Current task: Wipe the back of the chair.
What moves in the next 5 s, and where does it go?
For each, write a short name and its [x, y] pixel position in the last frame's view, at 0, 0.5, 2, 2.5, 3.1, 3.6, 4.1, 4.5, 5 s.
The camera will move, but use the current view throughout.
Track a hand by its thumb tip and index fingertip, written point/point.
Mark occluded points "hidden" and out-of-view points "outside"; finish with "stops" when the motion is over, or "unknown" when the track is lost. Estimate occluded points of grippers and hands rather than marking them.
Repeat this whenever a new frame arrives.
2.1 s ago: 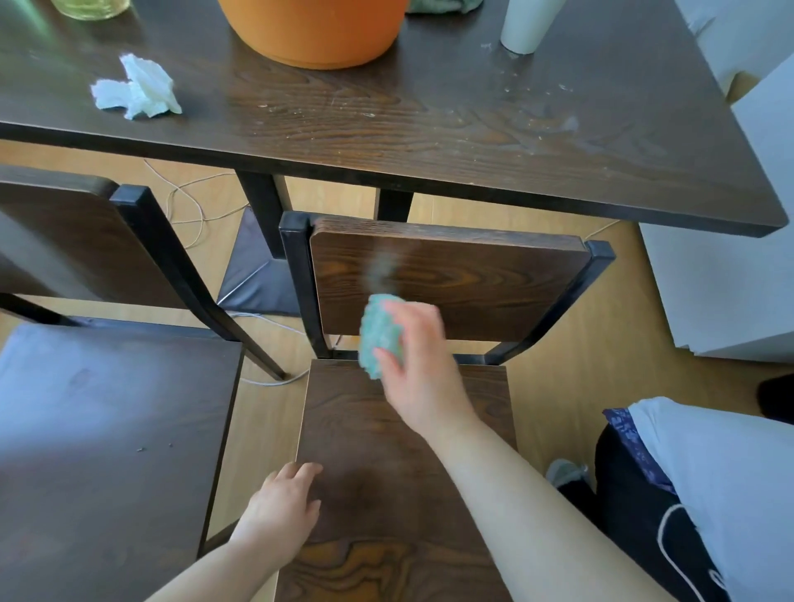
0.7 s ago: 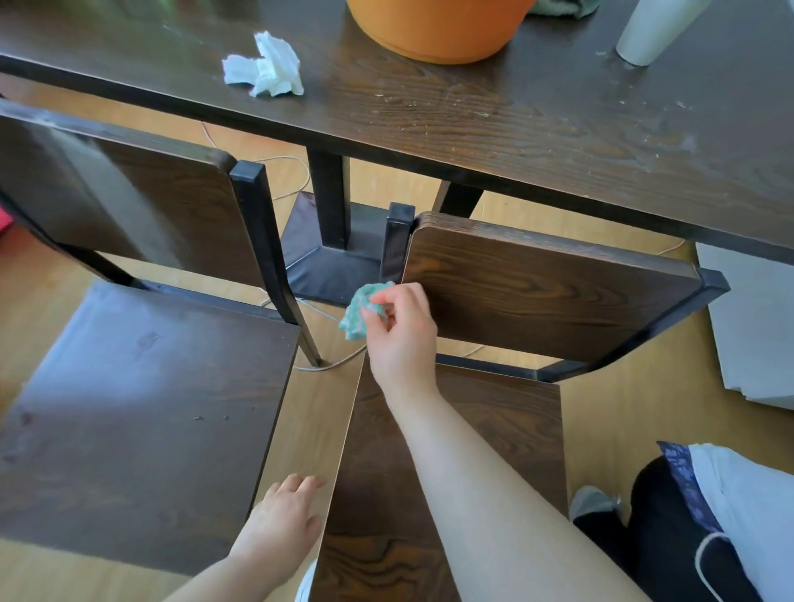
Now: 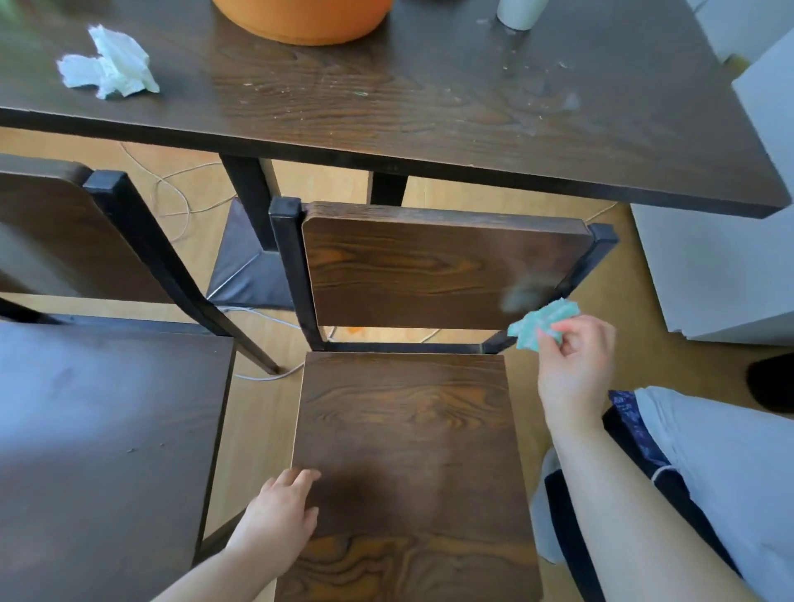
teal striped cleaning cloth: [542, 324] [453, 314] [479, 329] [279, 321] [508, 359] [591, 235] [536, 308] [502, 346] [494, 352]
left hand: [318, 496]/[324, 460] [306, 482]/[309, 446] [332, 458]/[322, 398] unknown
right hand: [543, 335]/[552, 330] [458, 316]/[465, 310] [480, 334]/[484, 328] [287, 330]/[283, 326] [515, 369]/[514, 362] [600, 250]/[597, 241] [546, 318]/[537, 315] [509, 353]/[499, 352] [500, 361]/[494, 358]

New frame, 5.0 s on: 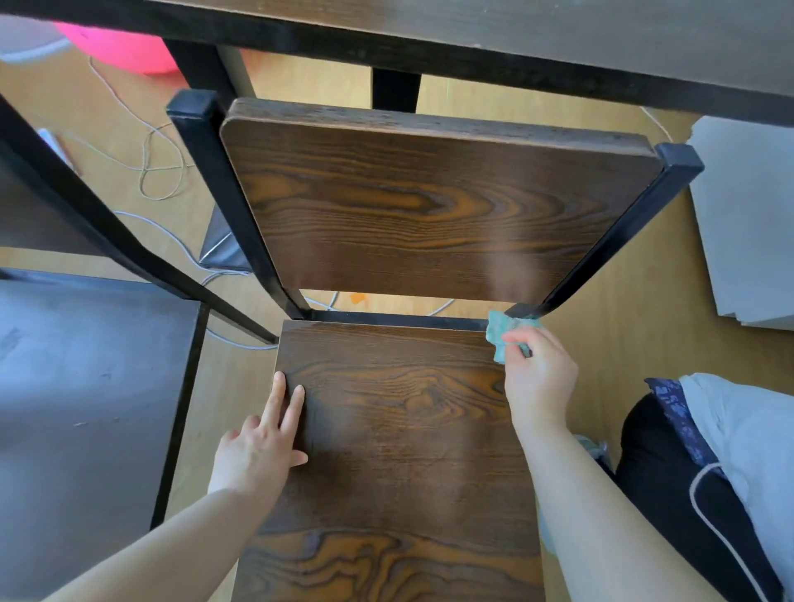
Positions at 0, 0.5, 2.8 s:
teal striped cleaning cloth: [506, 331] [232, 113] [464, 319]
right hand: [513, 343]/[506, 338] [253, 156]/[245, 132] [459, 320]/[474, 324]

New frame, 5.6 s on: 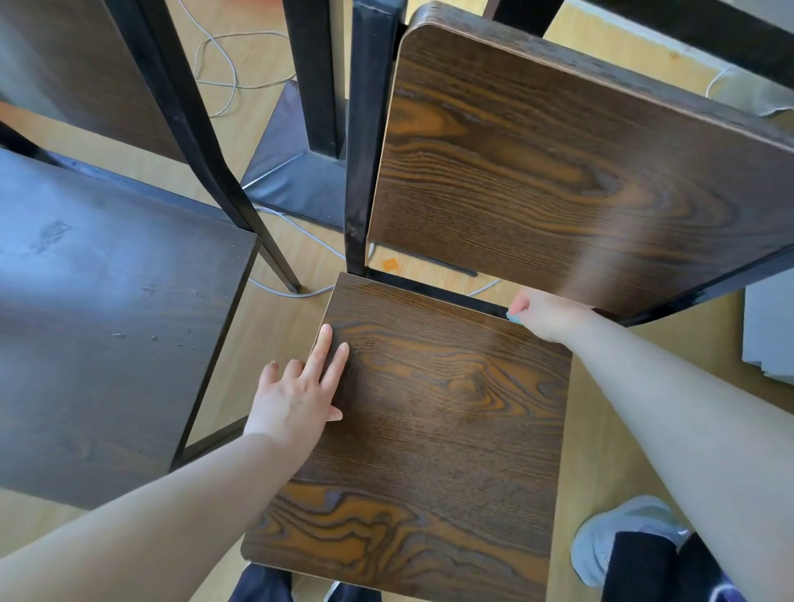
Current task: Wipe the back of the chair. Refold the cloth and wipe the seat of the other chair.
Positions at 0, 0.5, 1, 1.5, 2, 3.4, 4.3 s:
teal striped cleaning cloth: [512, 317] [379, 276] [388, 278] [440, 364] [484, 450] outside outside
left hand: [346, 405]/[346, 337] [343, 405]/[348, 337] [342, 405]/[347, 337] [364, 392]/[353, 331] [466, 424]/[473, 406] outside outside
right hand: [515, 317]/[508, 314] [375, 264]/[364, 267] [392, 269]/[383, 258] [450, 351]/[451, 334] [502, 436]/[497, 412] outside outside

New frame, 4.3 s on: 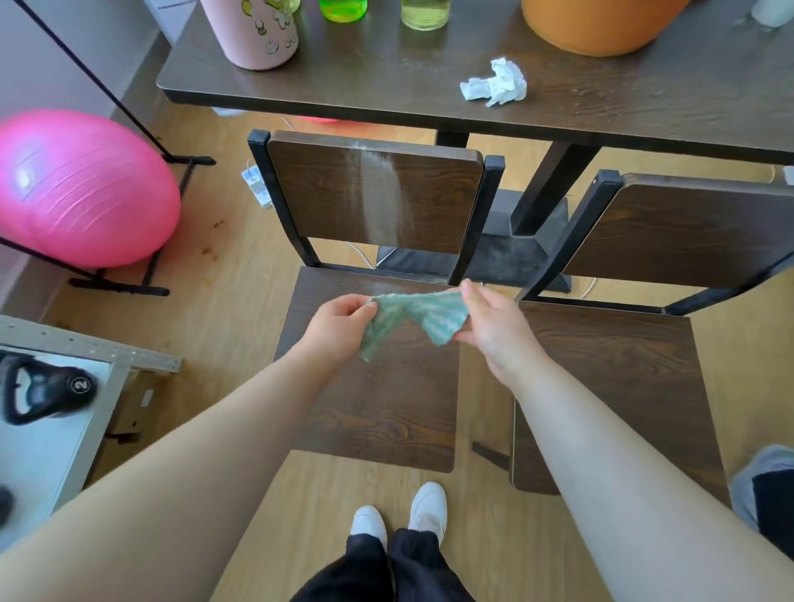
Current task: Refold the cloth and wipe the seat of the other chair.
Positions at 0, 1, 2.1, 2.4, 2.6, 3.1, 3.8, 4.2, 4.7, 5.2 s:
teal striped cleaning cloth: [418, 315] [359, 278] [356, 369] [362, 341] [357, 338] [355, 346] [359, 351] [360, 361] [364, 333] [366, 336]
left hand: [372, 301]/[384, 312] [313, 261]/[316, 259] [315, 381]/[318, 379] [315, 339]/[315, 339] [305, 335]/[304, 333] [310, 328]/[312, 325] [316, 361]/[320, 358] [334, 333]/[327, 315] [331, 319]/[326, 324] [336, 321]/[333, 327]
right hand: [465, 279]/[444, 296] [423, 247]/[414, 256] [406, 374]/[399, 379] [418, 329]/[408, 334] [419, 317]/[410, 326] [410, 317]/[401, 327] [393, 373]/[395, 375] [395, 344]/[410, 334] [402, 334]/[404, 334] [395, 317]/[396, 319]

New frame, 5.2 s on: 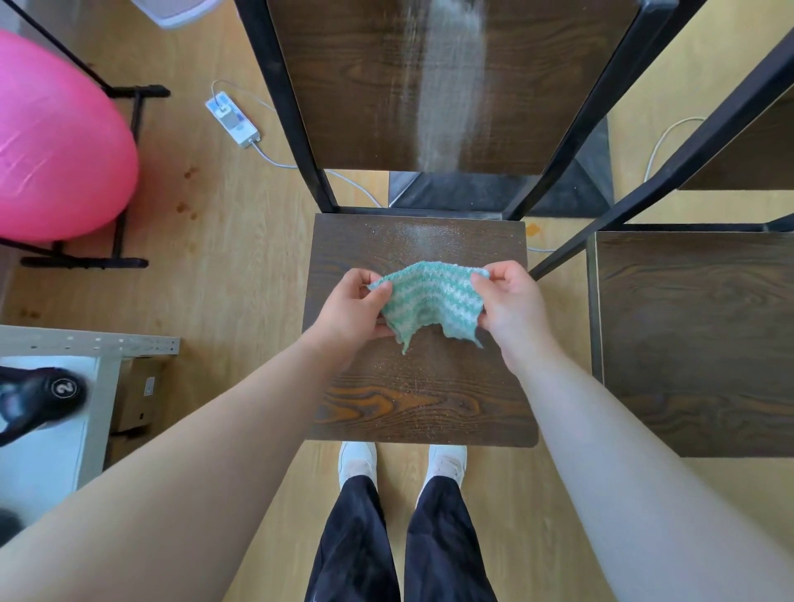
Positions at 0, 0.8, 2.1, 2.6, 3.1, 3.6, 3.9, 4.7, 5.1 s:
teal striped cleaning cloth: [432, 299] [455, 316] [537, 280] [521, 234] [453, 234] [338, 236] [310, 267] [352, 385] [527, 271]
left hand: [386, 283]/[383, 292] [418, 275]/[446, 296] [308, 296]/[305, 295] [306, 307]/[300, 290] [304, 309]/[297, 293] [286, 317]/[282, 301] [274, 324]/[270, 309] [296, 318]/[291, 303] [311, 308]/[305, 295]
right hand: [472, 270]/[473, 273] [463, 310]/[457, 297] [550, 274]/[554, 265] [520, 239]/[528, 240] [455, 222]/[458, 220] [336, 226]/[337, 216] [316, 269]/[306, 264] [355, 385]/[343, 375] [527, 262]/[534, 255]

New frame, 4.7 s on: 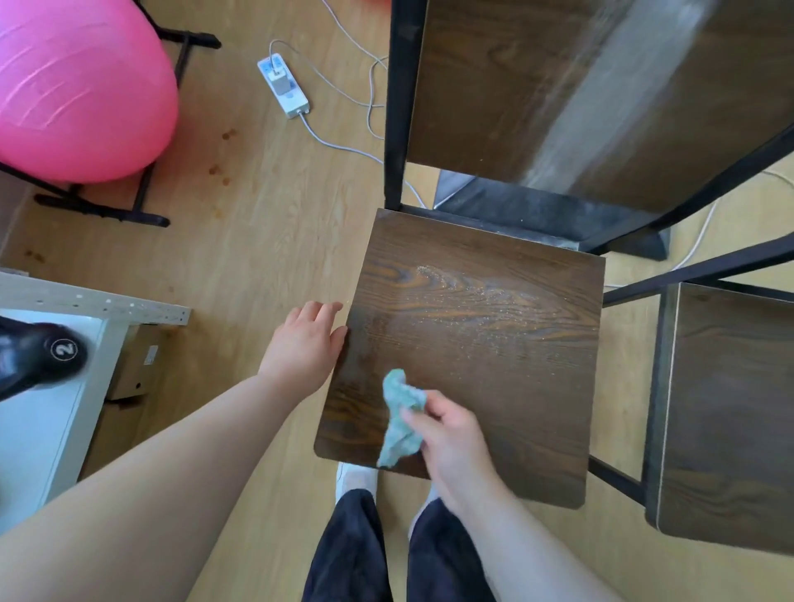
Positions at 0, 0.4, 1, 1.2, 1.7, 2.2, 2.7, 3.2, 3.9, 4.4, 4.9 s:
teal striped cleaning cloth: [401, 415] [602, 314] [474, 283] [460, 284] [355, 327] [338, 419] [596, 344] [508, 325] [309, 430] [563, 392] [575, 372]
left hand: [342, 323]/[335, 303] [360, 315]/[351, 297] [348, 319]/[343, 299] [334, 321]/[330, 299] [319, 329]/[317, 308] [315, 325]/[313, 308] [351, 323]/[343, 310] [347, 323]/[344, 306] [336, 335]/[336, 310] [342, 375]/[338, 352] [346, 359]/[339, 331]
right hand: [403, 414]/[393, 402] [607, 305]/[612, 297] [484, 281]/[475, 268] [467, 280]/[459, 267] [369, 333]/[352, 331] [348, 421]/[332, 408] [606, 339]/[608, 322] [512, 333]/[505, 314] [327, 447]/[309, 441] [569, 393]/[567, 372] [578, 374]/[577, 356]

